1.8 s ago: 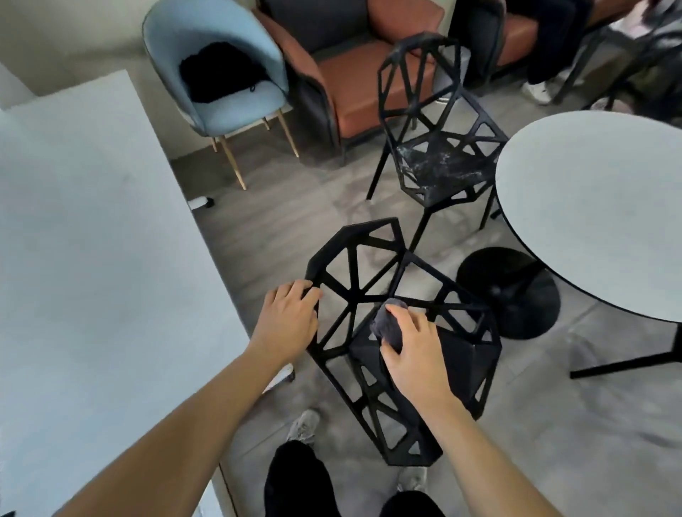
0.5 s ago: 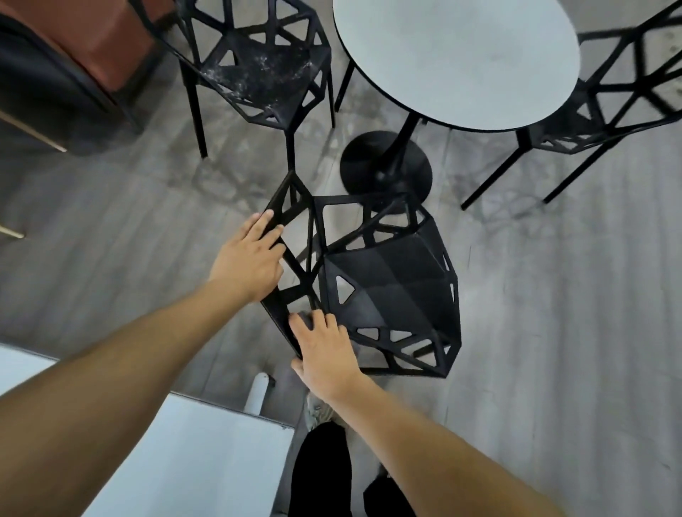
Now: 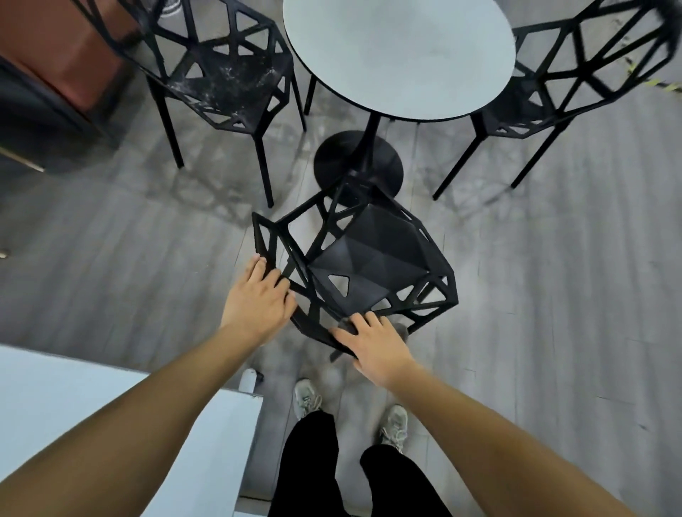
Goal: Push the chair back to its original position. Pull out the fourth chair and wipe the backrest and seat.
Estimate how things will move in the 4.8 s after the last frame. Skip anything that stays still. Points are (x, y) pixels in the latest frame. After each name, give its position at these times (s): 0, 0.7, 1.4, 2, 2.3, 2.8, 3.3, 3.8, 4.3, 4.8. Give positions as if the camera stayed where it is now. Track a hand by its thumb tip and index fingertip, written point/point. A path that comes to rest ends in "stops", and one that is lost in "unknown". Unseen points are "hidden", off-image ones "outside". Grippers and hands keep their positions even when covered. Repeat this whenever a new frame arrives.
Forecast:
black lattice chair: (357, 267) (383, 276) (397, 261) (400, 256) (336, 196) stops
dark gray cloth: (368, 328) (506, 340) (574, 290) (554, 282) (535, 253) (379, 175) (210, 117) (165, 25) outside outside
left hand: (292, 292)/(276, 293) (389, 341)/(358, 299) (479, 328)/(424, 308) (489, 313)/(467, 303) (476, 299)/(467, 278) (320, 234)/(302, 209) (142, 186)/(118, 166) (101, 57)/(80, 45) outside (123, 3)/outside
right hand: (354, 357)/(337, 329) (489, 373)/(481, 351) (545, 309)/(540, 287) (559, 298)/(546, 266) (533, 276)/(534, 238) (383, 201)/(374, 153) (225, 143)/(197, 95) (180, 46)/(154, 7) outside outside

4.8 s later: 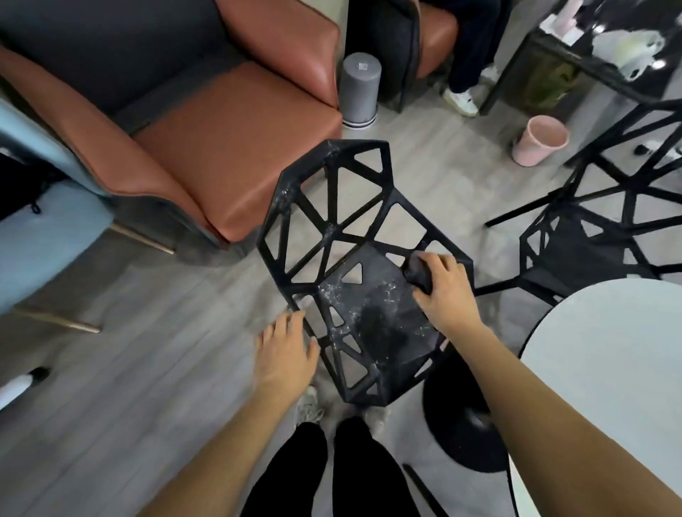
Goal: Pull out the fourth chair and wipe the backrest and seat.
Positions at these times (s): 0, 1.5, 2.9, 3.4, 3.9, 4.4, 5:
dusty black lattice chair: (362, 272) (374, 247) (422, 254) (421, 260) (418, 275) (410, 264) (390, 253)
dark gray cloth: (418, 272) (448, 263) (443, 318) (414, 322) (385, 324) (365, 306) (322, 278)
left hand: (314, 334)/(303, 308) (321, 250)/(298, 226) (393, 193)/(405, 171) (399, 192)/(419, 173) (422, 199)/(453, 186) (422, 193)/(452, 181) (415, 183)/(445, 181)
right hand: (414, 291)/(421, 257) (441, 265)/(451, 258) (437, 311)/(448, 325) (414, 315)/(419, 329) (384, 318)/(388, 327) (366, 300)/(367, 312) (326, 277)/(323, 278)

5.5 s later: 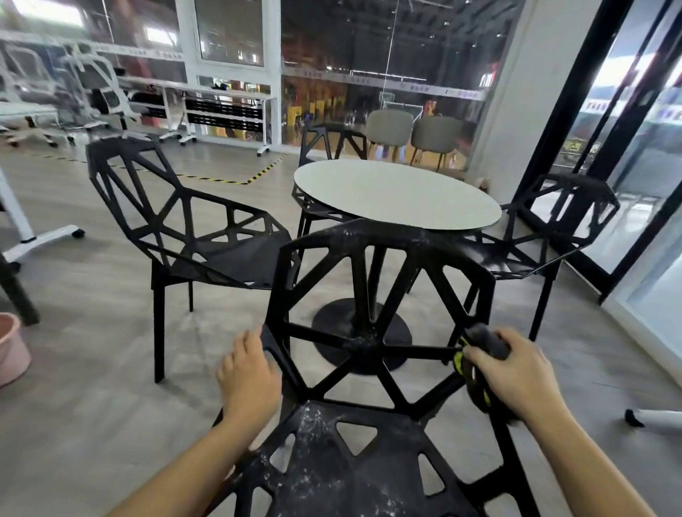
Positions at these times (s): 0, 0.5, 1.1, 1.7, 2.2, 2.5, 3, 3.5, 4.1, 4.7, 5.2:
dusty black lattice chair: (360, 400) (357, 348) (360, 349) (357, 347) (360, 352) (354, 352) (358, 352) (359, 356) (357, 361) (355, 367) (358, 369)
dark gray cloth: (482, 357) (354, 196) (381, 218) (330, 218) (429, 220) (328, 216) (421, 217) (410, 215) (321, 221) (320, 244) (297, 274)
left hand: (266, 360)/(257, 331) (306, 228)/(303, 244) (306, 227)/(303, 247) (298, 228)/(301, 244) (301, 226)/(301, 246) (295, 228)/(299, 247) (299, 228)/(301, 249) (297, 227)/(298, 249) (270, 305)/(280, 310) (269, 305)/(275, 319) (267, 306)/(271, 321)
right hand: (467, 352)/(474, 345) (352, 219)/(351, 185) (367, 228)/(375, 213) (304, 208)/(314, 213) (425, 211)/(438, 217) (304, 210)/(315, 213) (419, 207)/(432, 213) (406, 212)/(420, 209) (318, 236)/(321, 212) (316, 264)/(319, 239) (297, 291)/(298, 265)

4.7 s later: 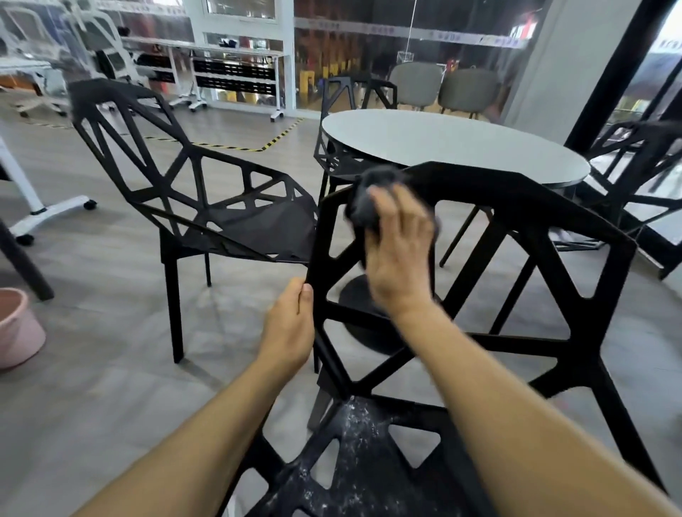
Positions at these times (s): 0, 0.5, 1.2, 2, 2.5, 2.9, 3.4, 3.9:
dusty black lattice chair: (426, 368) (429, 371) (422, 374) (430, 373) (429, 385) (434, 386) (425, 388) (425, 386)
dark gray cloth: (375, 199) (343, 242) (362, 218) (413, 209) (421, 323) (387, 311) (419, 332) (449, 260)
left hand: (305, 284)/(314, 302) (303, 285)/(309, 305) (302, 286)/(310, 304) (301, 284)/(306, 279) (348, 265)/(365, 211) (355, 268)/(369, 217) (352, 266)/(367, 215) (358, 271)/(368, 216)
right hand: (369, 229)/(375, 192) (343, 266)/(346, 229) (375, 243)/(370, 207) (419, 236)/(414, 202) (423, 348)/(417, 315) (378, 330)/(389, 300) (435, 355)/(416, 331) (452, 289)/(449, 253)

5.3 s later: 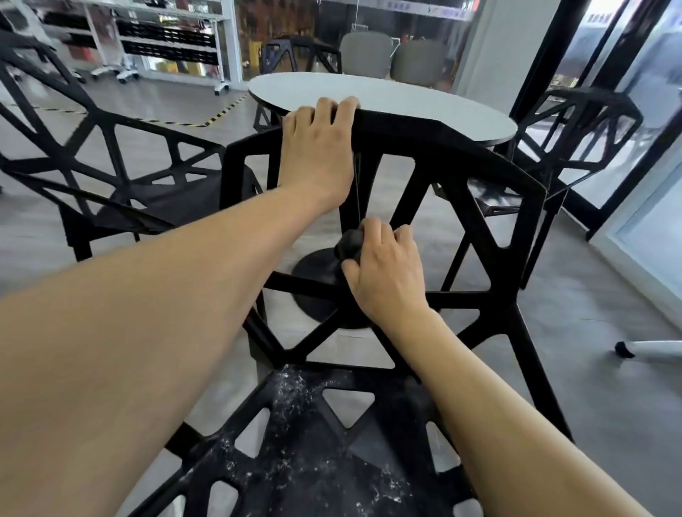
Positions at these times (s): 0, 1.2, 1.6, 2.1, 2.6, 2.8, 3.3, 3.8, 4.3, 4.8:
dusty black lattice chair: (357, 341) (358, 345) (359, 352) (354, 351) (357, 350) (356, 348) (360, 347) (364, 350) stops
dark gray cloth: (352, 245) (363, 247) (381, 260) (400, 286) (445, 290) (396, 292) (448, 292) (479, 201) (487, 289) (440, 288)
left hand: (331, 142)/(345, 98) (336, 141)/(348, 99) (329, 166)/(345, 126) (283, 284)/(295, 274) (295, 287)/(292, 277) (299, 287)/(290, 279) (306, 284)/(299, 271) (367, 264)/(361, 252) (365, 262)/(368, 241) (357, 281)/(370, 249)
right hand: (350, 258)/(366, 239) (371, 269)/(370, 235) (386, 283)/(386, 248) (382, 294)/(400, 271) (438, 305)/(448, 272) (381, 303)/(395, 275) (459, 312)/(453, 276) (472, 227)/(465, 194) (484, 303)/(473, 274) (427, 304)/(427, 282)

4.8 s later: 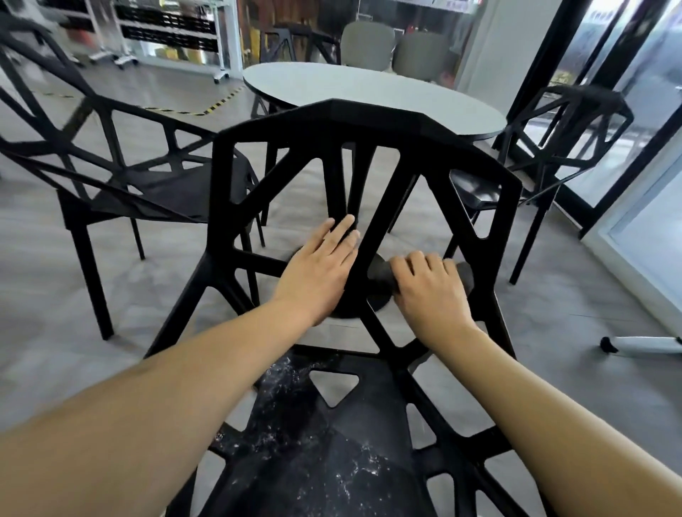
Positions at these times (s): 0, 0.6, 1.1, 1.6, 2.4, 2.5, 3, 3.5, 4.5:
dusty black lattice chair: (346, 336) (334, 336) (317, 352) (309, 339) (305, 330) (305, 328) (297, 334) (303, 337) (304, 321)
dark gray cloth: (421, 275) (344, 220) (339, 241) (217, 223) (177, 290) (191, 249) (177, 304) (134, 434) (255, 296)
left hand: (341, 266)/(354, 236) (195, 336)/(217, 281) (155, 340)/(173, 324) (160, 329)/(182, 307) (144, 361)/(178, 332) (146, 365)/(180, 330) (127, 373)/(170, 340) (145, 341)/(168, 340) (182, 289)/(199, 296)
right hand: (407, 290)/(409, 269) (338, 233)/(358, 208) (337, 252)/(347, 236) (222, 245)/(223, 208) (187, 312)/(185, 277) (197, 271)/(199, 243) (187, 329)/(181, 292) (150, 461)/(149, 404) (257, 305)/(252, 292)

